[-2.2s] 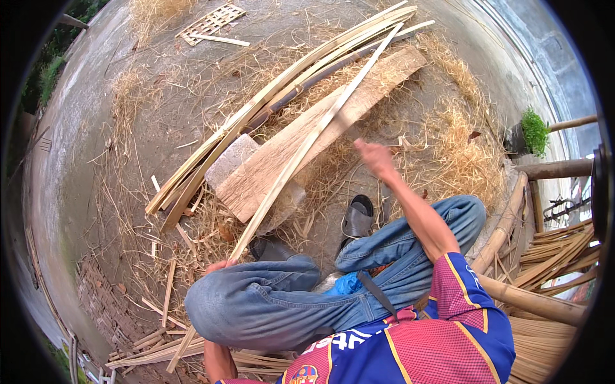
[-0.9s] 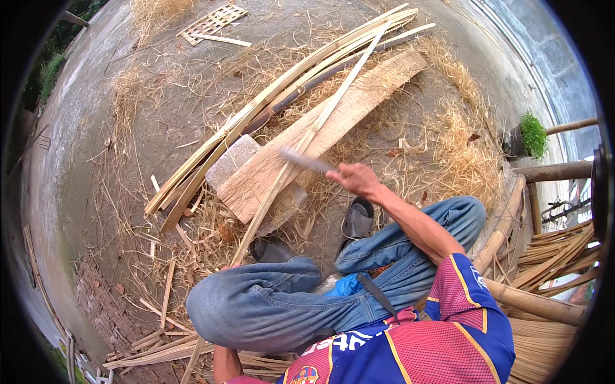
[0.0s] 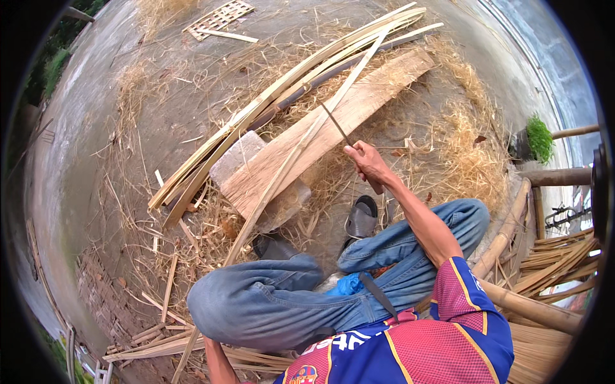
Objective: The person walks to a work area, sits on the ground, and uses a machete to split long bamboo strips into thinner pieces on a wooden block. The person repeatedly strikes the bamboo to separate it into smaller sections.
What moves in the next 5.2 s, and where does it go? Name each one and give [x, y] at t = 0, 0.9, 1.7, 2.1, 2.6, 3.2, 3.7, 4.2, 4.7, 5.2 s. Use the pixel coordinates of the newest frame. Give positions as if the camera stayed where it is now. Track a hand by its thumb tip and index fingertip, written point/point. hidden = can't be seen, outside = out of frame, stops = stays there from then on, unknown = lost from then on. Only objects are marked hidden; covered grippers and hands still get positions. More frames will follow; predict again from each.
machete: [344, 136] [332, 153] [322, 137] [362, 98] [315, 164] [320, 167] [352, 130] [325, 166] [303, 184] [327, 141]
long pale bamboo strip: [291, 161] [283, 167] [273, 167] [286, 170] [301, 163] [303, 160] [301, 165] [299, 161] [287, 173] [287, 169]
left hand: [219, 295]/[221, 301] [214, 299]/[215, 303] [219, 266]/[216, 266] [243, 238]/[234, 231] [252, 236]/[251, 249] [242, 251]/[241, 265] [224, 292]/[225, 304] [246, 249]/[247, 265] [219, 291]/[223, 302] [206, 295]/[210, 303]
right hand: [349, 145]/[356, 161] [336, 165]/[343, 181] [325, 162]/[327, 160] [336, 111]/[343, 117] [327, 182]/[345, 190] [333, 178]/[350, 187] [359, 144]/[370, 161] [342, 164]/[358, 175] [326, 176]/[344, 177] [338, 155]/[352, 165]

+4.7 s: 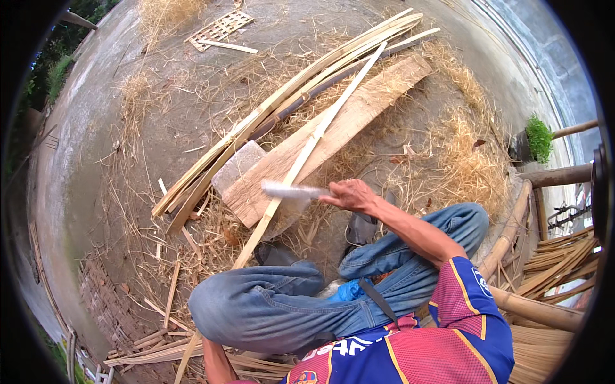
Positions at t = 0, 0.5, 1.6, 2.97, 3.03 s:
machete: [303, 193] [326, 150] [334, 142] [342, 144] [330, 151]
long pale bamboo strip: [287, 182] [287, 178] [286, 188] [276, 200] [273, 201]
left hand: [221, 298]/[225, 309] [208, 301]/[212, 309] [244, 251]/[246, 260] [198, 314]/[198, 314] [197, 315]/[197, 318]
right hand: [324, 184]/[342, 185] [336, 164]/[350, 173] [341, 156]/[352, 175] [344, 171]/[361, 180] [342, 178]/[359, 183]

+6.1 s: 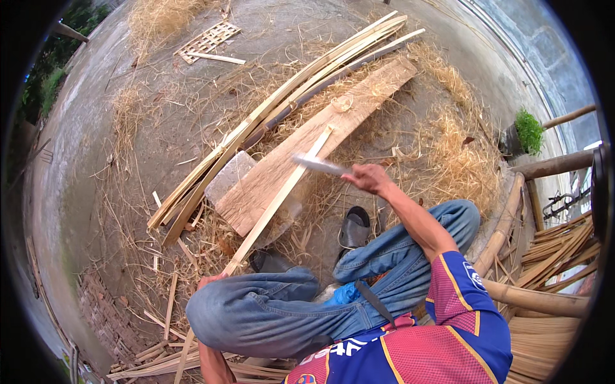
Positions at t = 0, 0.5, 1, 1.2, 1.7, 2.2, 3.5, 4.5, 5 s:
machete: [329, 167] [340, 154] [334, 149] [298, 191] [288, 200] [333, 131] [354, 128] [365, 152] [365, 152]
long pale bamboo strip: [261, 223] [261, 225] [243, 249] [238, 243] [241, 237] [246, 233] [230, 242] [175, 339] [177, 335]
left hand: [224, 279]/[228, 291] [223, 281]/[227, 293] [242, 260]/[245, 272] [242, 254]/[241, 262] [239, 257]/[235, 267] [235, 274]/[232, 276] [233, 259]/[230, 253] [205, 323]/[219, 324] [241, 298]/[249, 294]
right hand: [348, 171]/[362, 175] [352, 164]/[365, 172] [339, 167]/[353, 174] [312, 204]/[325, 206] [305, 209]/[322, 206] [338, 148]/[353, 155] [355, 145]/[369, 160] [266, 261]/[255, 255] [272, 270]/[269, 268]

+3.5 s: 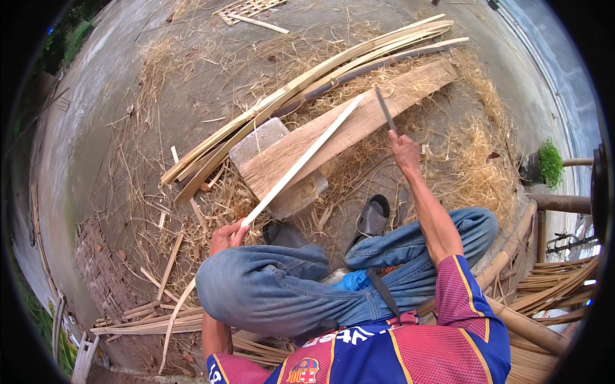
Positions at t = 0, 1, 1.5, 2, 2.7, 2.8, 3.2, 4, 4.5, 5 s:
machete: [388, 117] [394, 143] [394, 143] [394, 143] [391, 136] [394, 138] [406, 124] [319, 160] [335, 169] [353, 137]
long pale bamboo strip: [259, 208] [175, 307] [176, 302] [177, 300] [147, 315] stops
long pale bamboo strip: hidden hidden hidden hidden [297, 89] [297, 89] [325, 95] [340, 138] [345, 135] [335, 141]
left hand: [246, 228]/[244, 221] [205, 291]/[218, 293] [244, 269]/[253, 266] [196, 288]/[193, 297] [193, 176]/[189, 180] [195, 175]/[188, 179] [231, 195]/[230, 199] [269, 207]/[264, 225] [252, 222]/[248, 240] [193, 266]/[197, 272]
right hand: [387, 133]/[398, 151] [280, 234]/[270, 226] [285, 245]/[281, 242] [351, 153]/[356, 144] [383, 168]/[393, 158] [383, 166]/[393, 160] [396, 138]/[397, 150] [339, 178]/[352, 185] [358, 172]/[372, 177] [372, 148]/[384, 160]

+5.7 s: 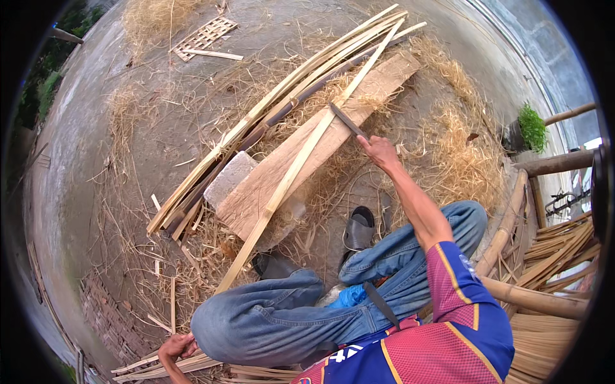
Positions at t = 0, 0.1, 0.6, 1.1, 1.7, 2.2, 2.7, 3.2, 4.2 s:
machete: [351, 125] [327, 141] [354, 118] [274, 220] [336, 132] [302, 165] [275, 228] [321, 152] [313, 155]
left hand: [192, 333]/[195, 347] [192, 333]/[196, 346] [189, 348]/[193, 360] [237, 257]/[237, 269] [227, 299]/[227, 306] [203, 334]/[205, 337] [233, 279]/[234, 287] [217, 293]/[221, 302] [243, 249]/[239, 256]
right hand: [354, 138]/[367, 155] [343, 147]/[358, 159] [360, 139]/[364, 145] [296, 223]/[314, 223] [342, 152]/[358, 167] [329, 155]/[346, 161] [300, 229]/[317, 228] [333, 172]/[350, 182] [324, 178]/[337, 192]

